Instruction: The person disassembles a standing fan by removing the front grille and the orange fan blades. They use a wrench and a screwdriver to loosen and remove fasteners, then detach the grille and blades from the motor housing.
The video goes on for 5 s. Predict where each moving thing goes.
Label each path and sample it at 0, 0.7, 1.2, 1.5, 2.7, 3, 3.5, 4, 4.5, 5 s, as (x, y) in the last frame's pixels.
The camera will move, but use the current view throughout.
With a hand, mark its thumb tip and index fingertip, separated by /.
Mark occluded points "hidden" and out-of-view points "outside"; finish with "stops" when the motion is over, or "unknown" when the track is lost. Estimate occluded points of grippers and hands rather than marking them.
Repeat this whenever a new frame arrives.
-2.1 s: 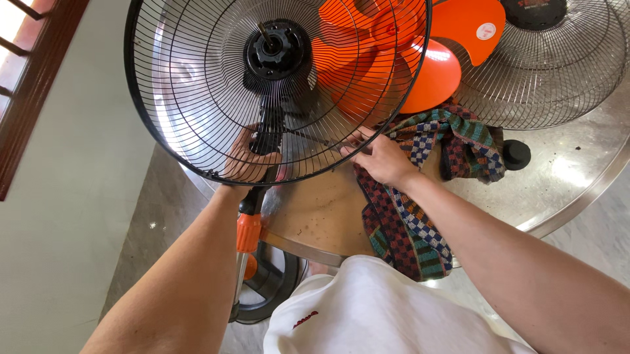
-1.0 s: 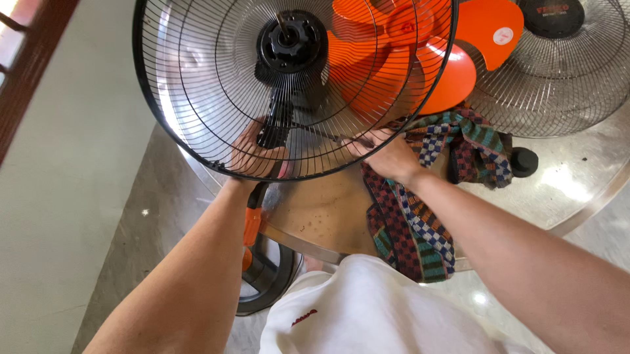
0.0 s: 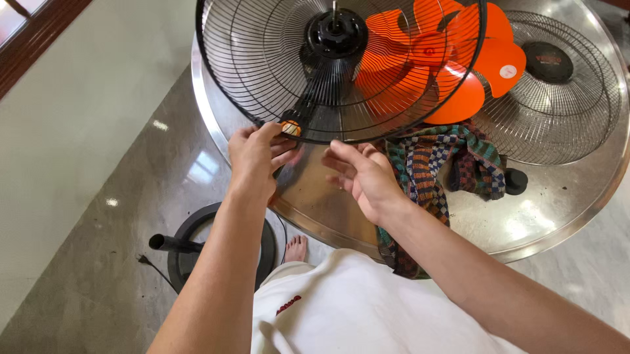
fan head with black rear grille and pole: (333, 53) (325, 52) (317, 44) (311, 46) (307, 66) (307, 65) (302, 63) (303, 63) (306, 61) (310, 60)
left hand: (276, 123)/(272, 127) (264, 123)/(267, 127) (266, 118)/(261, 123) (264, 112)/(242, 110) (319, 148)/(324, 129) (322, 155)/(338, 117) (323, 154)/(327, 93) stops
right hand: (339, 147)/(342, 147) (306, 141)/(303, 143) (289, 131)/(289, 133) (283, 123)/(282, 124) (326, 156)/(323, 152) (319, 159)/(321, 157) (314, 162)/(321, 159) (312, 163)/(323, 165) (311, 163)/(326, 166) (360, 154)/(359, 160)

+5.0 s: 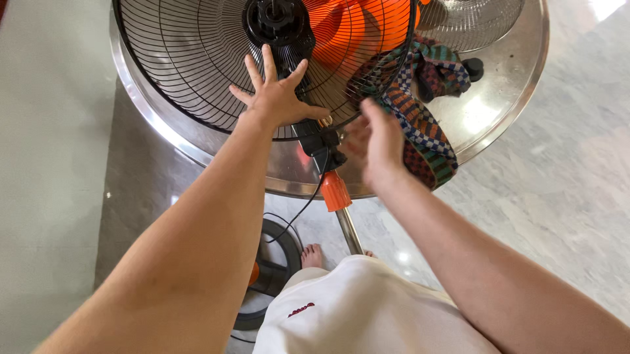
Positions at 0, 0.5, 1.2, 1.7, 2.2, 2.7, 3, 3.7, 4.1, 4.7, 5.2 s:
fan head with black rear grille and pole: (279, 37) (275, 37) (279, 37) (269, 40) (265, 47) (269, 44) (269, 46) (266, 53) (270, 55) (273, 55) (280, 49)
left hand: (328, 119)/(301, 62) (337, 118)/(317, 66) (313, 121)/(301, 63) (342, 102)/(295, 44) (347, 110)/(293, 58) (349, 114)/(296, 59) (347, 118)/(296, 60) (369, 104)/(325, 48) (369, 122)/(331, 60) (367, 133)/(339, 66) (358, 140)/(341, 70)
right hand: (368, 101)/(365, 109) (385, 62)/(384, 70) (379, 74)/(374, 76) (339, 116)/(340, 116) (349, 119)/(356, 116) (347, 125)/(357, 119) (388, 73)/(388, 75) (383, 107)/(386, 102) (382, 127)/(386, 118) (409, 86)/(408, 82) (413, 100)/(415, 95)

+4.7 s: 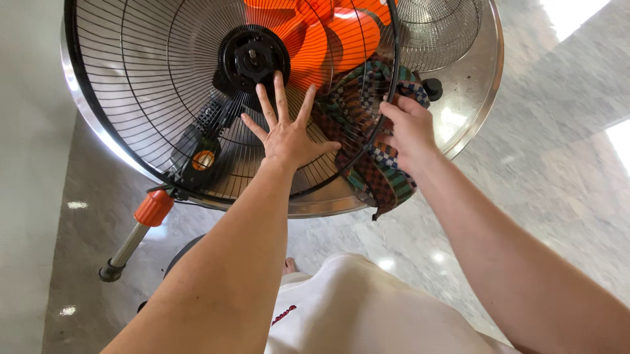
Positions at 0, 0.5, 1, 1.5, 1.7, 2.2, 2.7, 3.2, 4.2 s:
fan head with black rear grille and pole: (246, 73) (254, 68) (252, 56) (239, 57) (238, 55) (227, 56) (237, 57) (247, 61) (245, 58)
screwdriver with translucent purple handle: (303, 133) (303, 133) (303, 133) (303, 133) (303, 133) (303, 133) (303, 133) (314, 146) (177, 102)
left hand: (342, 150)/(313, 85) (334, 156)/(316, 88) (256, 102)/(250, 88) (152, 136)/(160, 139) (162, 140)/(163, 145) (179, 145)/(188, 151) (179, 147)/(186, 150) (184, 151)/(190, 152) (188, 148)/(190, 151)
right hand: (380, 105)/(380, 100) (385, 118)/(387, 113) (373, 60)/(378, 58) (356, 83)/(341, 92) (352, 96)/(362, 103) (188, 167)/(187, 145) (259, 205)/(260, 202) (312, 161)/(317, 146) (168, 111)/(173, 105)

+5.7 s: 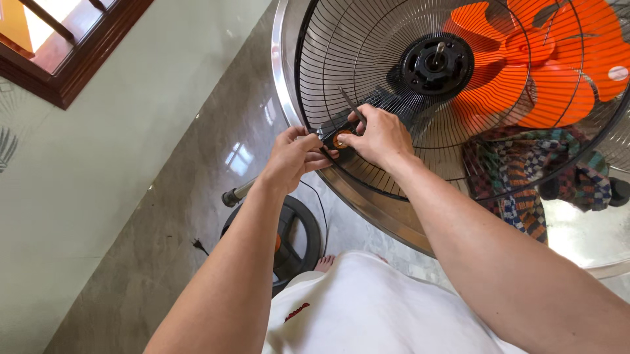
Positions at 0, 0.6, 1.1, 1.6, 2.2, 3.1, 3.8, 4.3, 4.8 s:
fan head with black rear grille and pole: (429, 75) (422, 78) (413, 97) (416, 89) (408, 91) (394, 113) (418, 86) (424, 76) (432, 95)
screwdriver with translucent purple handle: (358, 114) (459, 149) (545, 214) (463, 250) outside (623, 172) (586, 221) (564, 229) (531, 226)
left hand: (320, 138)/(317, 133) (318, 122)/(310, 118) (296, 83)/(293, 79) (495, 173)/(512, 125) (503, 206)/(513, 160) (517, 162)/(495, 83) (492, 194)/(508, 112) (481, 199)/(503, 124) (491, 167)/(481, 144)
right hand: (341, 139)/(355, 121) (458, 82)/(461, 73) (546, 177)/(535, 180) (502, 202)/(484, 217) outside/(618, 126) (571, 142)/(567, 145) (545, 190)/(554, 188) (543, 188)/(544, 189) (558, 152)/(548, 162)

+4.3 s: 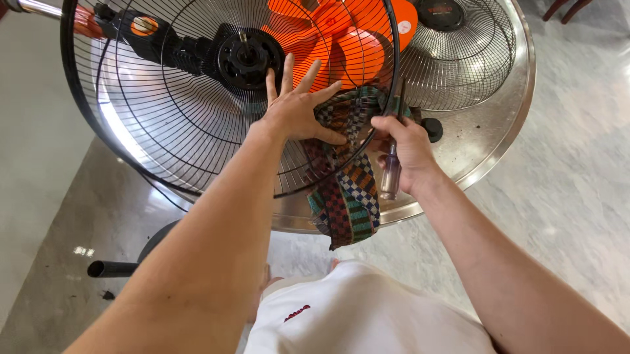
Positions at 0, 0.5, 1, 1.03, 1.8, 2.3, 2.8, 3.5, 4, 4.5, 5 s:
fan head with black rear grille and pole: (244, 61) (246, 73) (253, 75) (256, 75) (249, 75) (255, 79) (252, 74) (247, 74) (256, 70) (255, 68) (260, 74)
screwdriver with translucent purple handle: (394, 148) (363, 153) (350, 162) (350, 162) (347, 167) (351, 165) (344, 173) (320, 177) (340, 169) (331, 172) (331, 178)
left hand: (343, 151)/(339, 83) (324, 119)/(318, 104) (221, 136)/(229, 136) (222, 137)/(229, 137) (272, 131)/(285, 132) (286, 130)/(302, 131) (242, 134)/(249, 132) (221, 137)/(237, 137) (228, 117)/(238, 121) (250, 123)/(256, 125) (236, 135)/(259, 137)
right hand: (374, 122)/(379, 123) (359, 88)/(365, 99) (343, 100)/(348, 105) (345, 100)/(347, 106) (333, 105)/(337, 122) (346, 98)/(348, 114) (332, 108)/(347, 117) (321, 121)/(328, 126) (356, 95)/(357, 106) (342, 113)/(340, 116) (359, 121)/(354, 135)

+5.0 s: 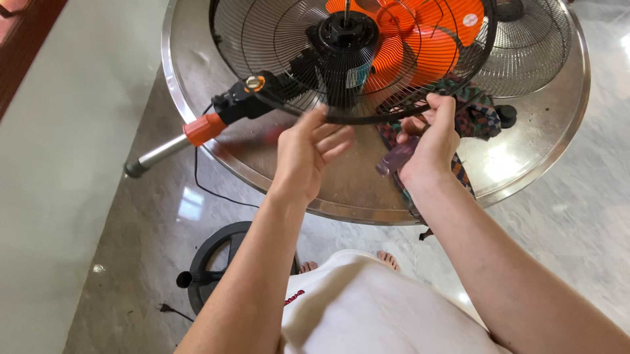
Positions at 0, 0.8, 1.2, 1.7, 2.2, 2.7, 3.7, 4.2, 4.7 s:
fan head with black rear grille and pole: (343, 49) (335, 43) (336, 46) (329, 44) (337, 44) (345, 42) (343, 47) (337, 47) (334, 46)
screwdriver with translucent purple handle: (404, 151) (405, 162) (409, 158) (390, 146) (381, 162) (359, 174) (365, 179) (355, 182) (358, 187)
left hand: (319, 109)/(333, 113) (338, 117)/(349, 120) (354, 117)/(357, 118) (356, 98)/(364, 96) (275, 104)/(288, 107) (260, 97)/(274, 110) (259, 108)/(252, 98) (279, 112)/(278, 108) (303, 129)/(299, 113)
right hand: (438, 92)/(428, 107) (407, 101)/(403, 110) (409, 102)/(403, 107) (397, 81)/(398, 90) (377, 104)/(393, 114) (364, 124)/(368, 126) (371, 129)/(372, 136) (354, 134)/(366, 135) (366, 129)/(373, 142)

